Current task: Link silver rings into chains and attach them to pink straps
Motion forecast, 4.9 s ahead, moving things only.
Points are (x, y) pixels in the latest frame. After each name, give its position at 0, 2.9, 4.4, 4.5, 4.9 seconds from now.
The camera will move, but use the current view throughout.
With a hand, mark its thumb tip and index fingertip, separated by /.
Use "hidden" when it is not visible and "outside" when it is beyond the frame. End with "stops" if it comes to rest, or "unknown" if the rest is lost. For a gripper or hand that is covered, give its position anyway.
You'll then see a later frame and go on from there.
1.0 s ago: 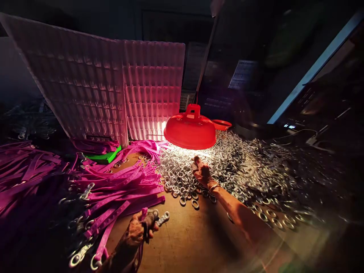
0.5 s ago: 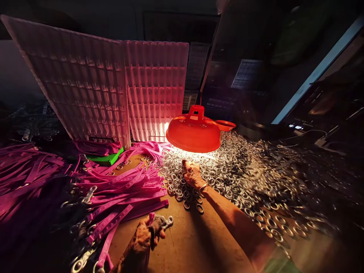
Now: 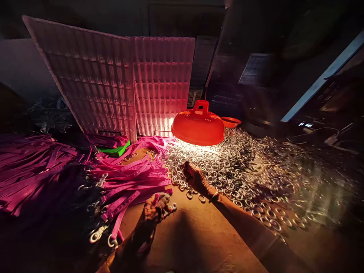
short silver chain: (169, 209) (160, 216) stops
silver ring: (183, 166) (177, 203) (174, 256) (173, 250) (192, 241)
right hand: (183, 172)/(180, 169) (177, 202)/(179, 209) outside unknown

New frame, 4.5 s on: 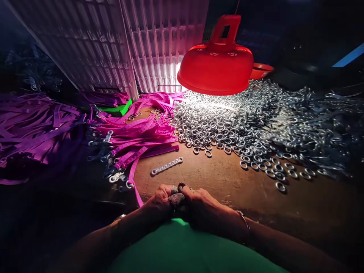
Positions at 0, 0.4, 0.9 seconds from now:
silver ring: (179, 189) (196, 184) (181, 154)
left hand: (190, 196)/(181, 204) (190, 195)/(185, 195) (153, 123)/(149, 119)

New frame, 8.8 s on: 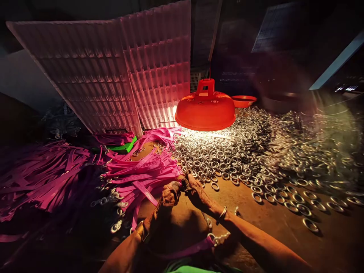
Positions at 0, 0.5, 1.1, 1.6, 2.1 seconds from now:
pink strap with clasp: hidden hidden (143, 199) (142, 208) (144, 224)
right hand: (183, 181)/(185, 186) (180, 186)/(180, 190) (179, 192)/(180, 198) (196, 256)/(184, 237) (192, 261)/(188, 244)

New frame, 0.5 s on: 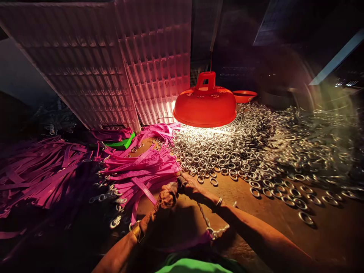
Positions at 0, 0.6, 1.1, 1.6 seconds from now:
pink strap with clasp: hidden (142, 195) (141, 204) (143, 220)
right hand: (179, 182)/(180, 186) (178, 188)/(180, 194) (195, 249)/(183, 232) (191, 255)/(187, 239)

